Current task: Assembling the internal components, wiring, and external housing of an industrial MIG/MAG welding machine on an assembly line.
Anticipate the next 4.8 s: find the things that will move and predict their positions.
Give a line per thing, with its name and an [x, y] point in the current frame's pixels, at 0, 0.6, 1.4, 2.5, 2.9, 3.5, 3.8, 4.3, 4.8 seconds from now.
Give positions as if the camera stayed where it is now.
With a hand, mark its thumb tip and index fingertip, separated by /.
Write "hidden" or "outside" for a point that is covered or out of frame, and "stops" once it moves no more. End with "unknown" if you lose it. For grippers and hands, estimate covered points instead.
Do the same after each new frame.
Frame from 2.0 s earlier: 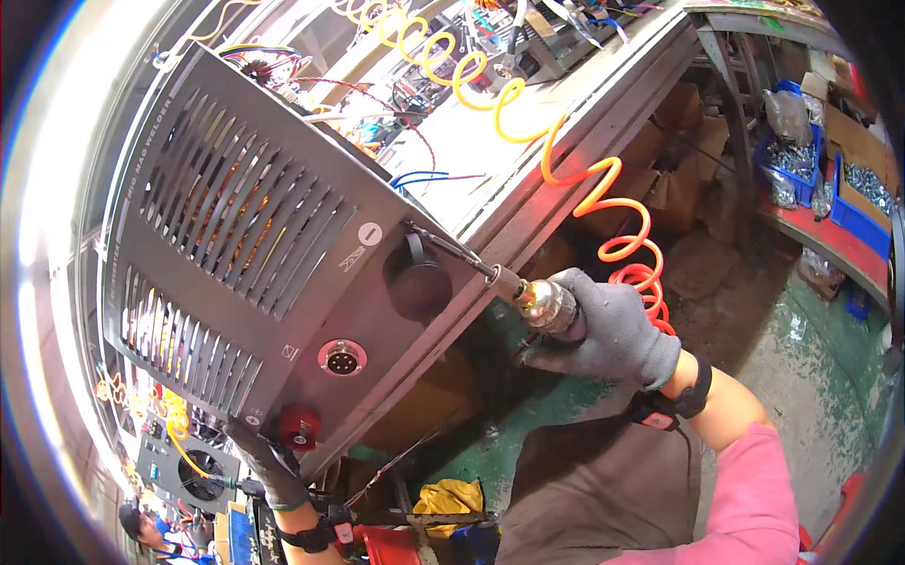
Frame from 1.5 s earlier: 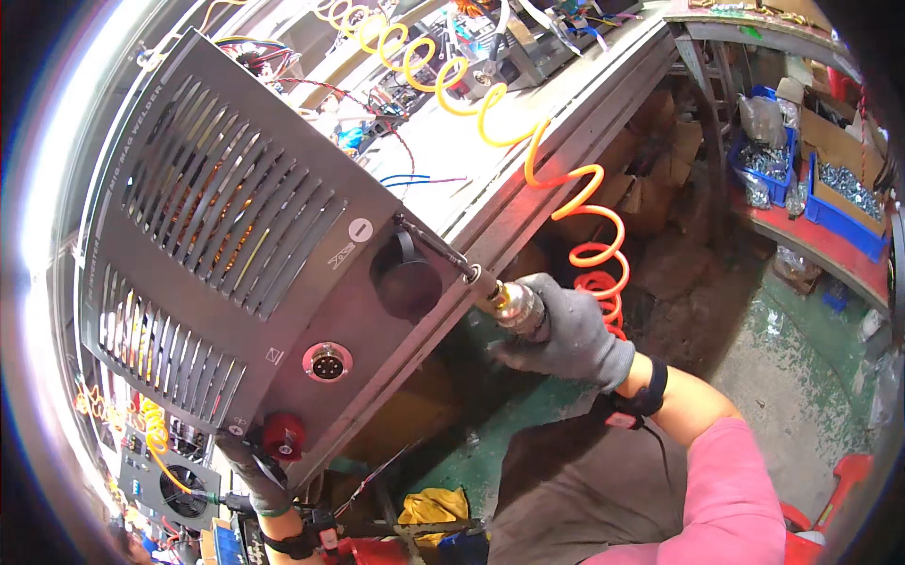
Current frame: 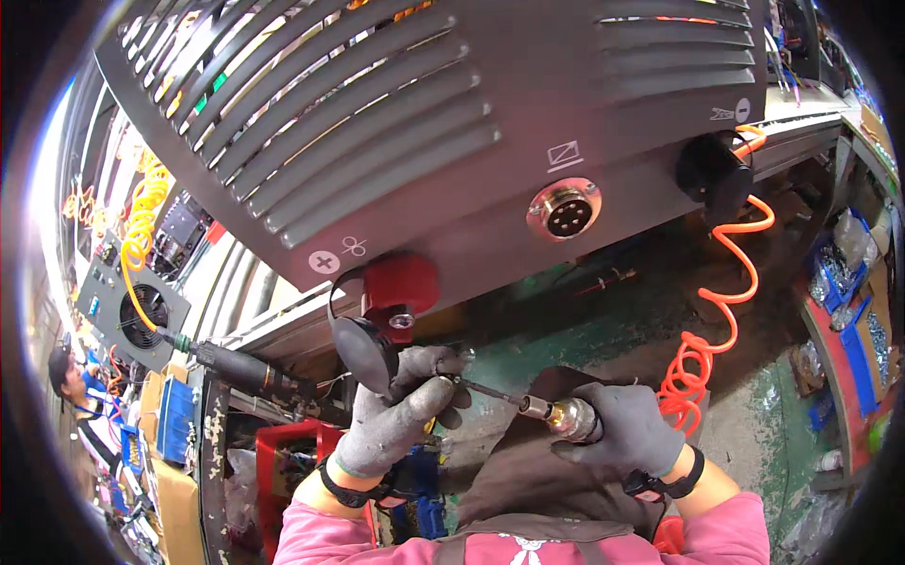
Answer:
pneumatic screwdriver: [570, 418] [526, 424] [426, 373] [419, 372] [407, 379] [692, 374] hidden hidden hidden
MIG/MAG welding machine chassis: [438, 141] [438, 141] [438, 141] [438, 141] [438, 141] [438, 141] [438, 141] [371, 53] outside
left hand: [444, 382]/[450, 365] [406, 395]/[412, 387] [377, 370]/[351, 362] [286, 265]/[309, 226] [308, 263]/[323, 232] [270, 277]/[285, 242] [293, 318]/[283, 284] [326, 424]/[321, 349] [162, 130]/[180, 141]
right hand: [561, 448]/[576, 395] [519, 457]/[528, 405] [403, 410]/[421, 357] [390, 386]/[413, 344] [386, 388]/[414, 342] [647, 379]/[676, 356] [830, 158]/[816, 143] unknown

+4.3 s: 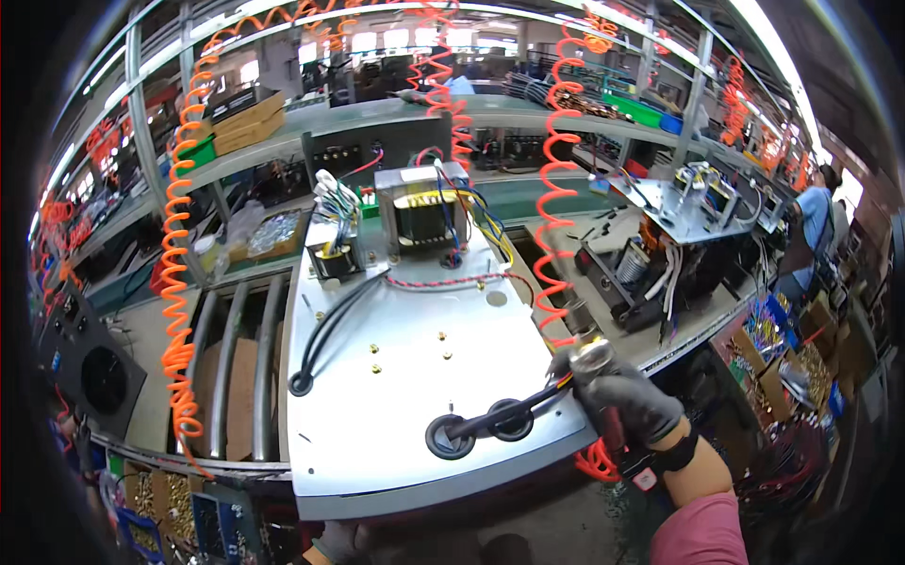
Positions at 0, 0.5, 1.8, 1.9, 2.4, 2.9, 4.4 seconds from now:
pneumatic screwdriver: [594, 367] [563, 364] [598, 294] [591, 312] [515, 409] [516, 392] [516, 392]
MIG/MAG welding machine chassis: [417, 353] [410, 331] [388, 273] [391, 274] [379, 266] [386, 272] [386, 278]
left hand: [383, 533]/[375, 500] [296, 420]/[318, 433] [236, 240]/[232, 240] [234, 247]/[229, 250] [232, 259]/[223, 263] [248, 317]/[224, 314] [470, 354]/[460, 355]
right hand: [591, 391]/[560, 374] [554, 391]/[538, 389] [589, 320]/[586, 300] [583, 339]/[580, 315] [527, 420]/[512, 400] [478, 355]/[484, 350] [532, 324]/[535, 311]

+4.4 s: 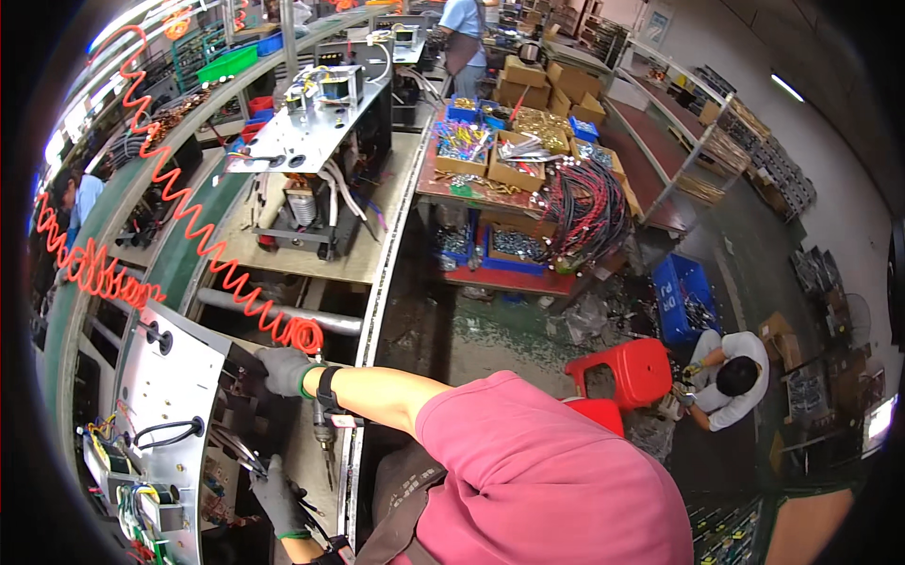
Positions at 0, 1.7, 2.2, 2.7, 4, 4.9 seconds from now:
red plastic stool: [594, 415] [594, 415] hidden hidden [573, 439] [487, 563]
left hand: [273, 459]/[272, 464] [339, 445]/[312, 459] [384, 443]/[367, 458] [447, 506]/[438, 518] [534, 441]/[539, 445] outside
right hand: [272, 378]/[264, 363] [519, 179]/[519, 179] [466, 169]/[466, 171] [450, 159]/[450, 164] [291, 445]/[301, 436] unknown

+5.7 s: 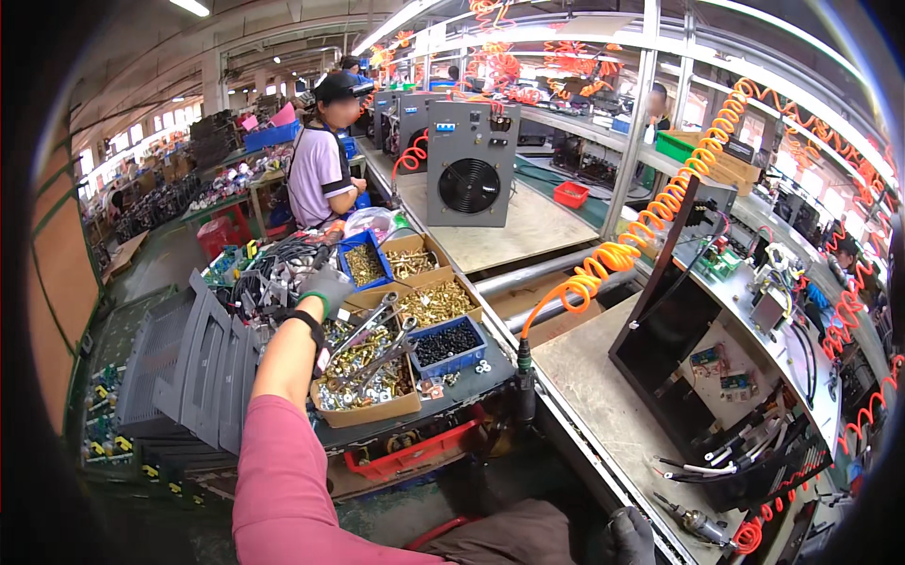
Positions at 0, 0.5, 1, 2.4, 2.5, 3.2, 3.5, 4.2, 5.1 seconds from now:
metal busbar with sensor and black lead: [300, 275] [261, 135] [668, 412] [685, 456] [685, 456] [667, 456] stops
left hand: [350, 290]/[331, 276] [314, 120]/[313, 109] [683, 459]/[691, 448] [702, 491]/[704, 477] [704, 491]/[705, 476] [690, 508]/[686, 502] [682, 502]/[686, 490] [685, 494]/[683, 487] [685, 495]/[681, 491]
right hand: [623, 513]/[619, 533] [635, 521]/[632, 525] [724, 500]/[723, 501] [723, 489]/[718, 486] [722, 488]/[720, 483] [700, 498]/[705, 483] [710, 495]/[704, 489] [692, 476]/[684, 480] [695, 490]/[684, 484]

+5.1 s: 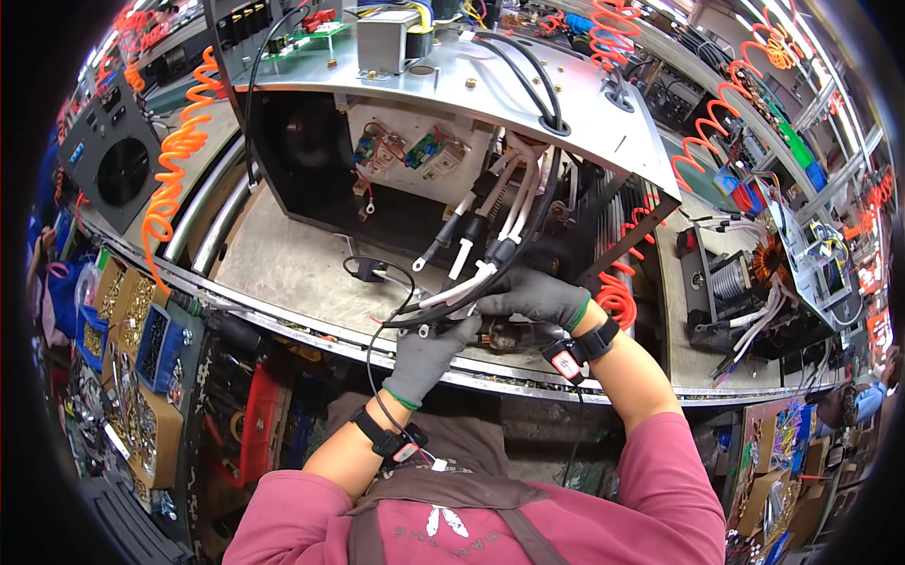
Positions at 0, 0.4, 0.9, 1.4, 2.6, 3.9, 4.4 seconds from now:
metal busbar with sensor and black lead: [413, 290] [412, 277] [451, 233] [442, 229] [472, 228] [487, 232] [481, 231]
left hand: [475, 322]/[469, 316] [475, 324]/[481, 313] [536, 282]/[523, 278] [553, 281]/[535, 271] [579, 293]/[566, 278] [592, 302]/[578, 279] [596, 308]/[583, 281]
right hand: [480, 313]/[466, 306] [485, 282]/[478, 263] [499, 252]/[499, 244] [510, 248]/[518, 242] [558, 266]/[559, 262] [581, 282]/[581, 275] [580, 287]/[580, 278]

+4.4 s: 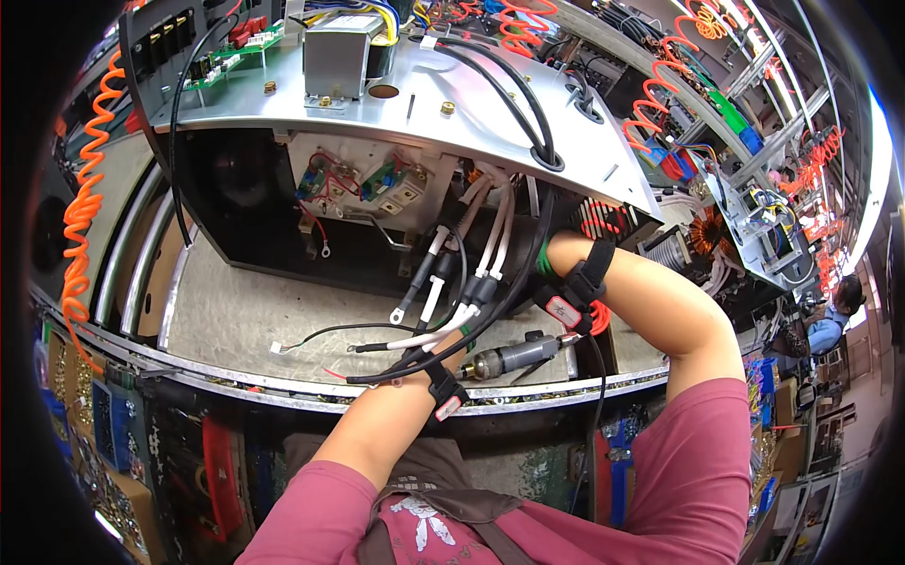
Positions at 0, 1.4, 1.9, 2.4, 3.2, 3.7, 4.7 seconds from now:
pneumatic screwdriver: [509, 357] [509, 357] hidden hidden [593, 393] [667, 483] [647, 453]
metal busbar with sensor and black lead: [396, 243] [356, 282] stops
left hand: [529, 309]/[512, 281] [74, 430]/[73, 413] unknown
right hand: [509, 290]/[508, 279] [564, 282]/[584, 257] [456, 360]/[473, 352] [524, 331]/[571, 310] [622, 373]/[612, 341] [698, 479]/[720, 441] [698, 451]/[708, 423]

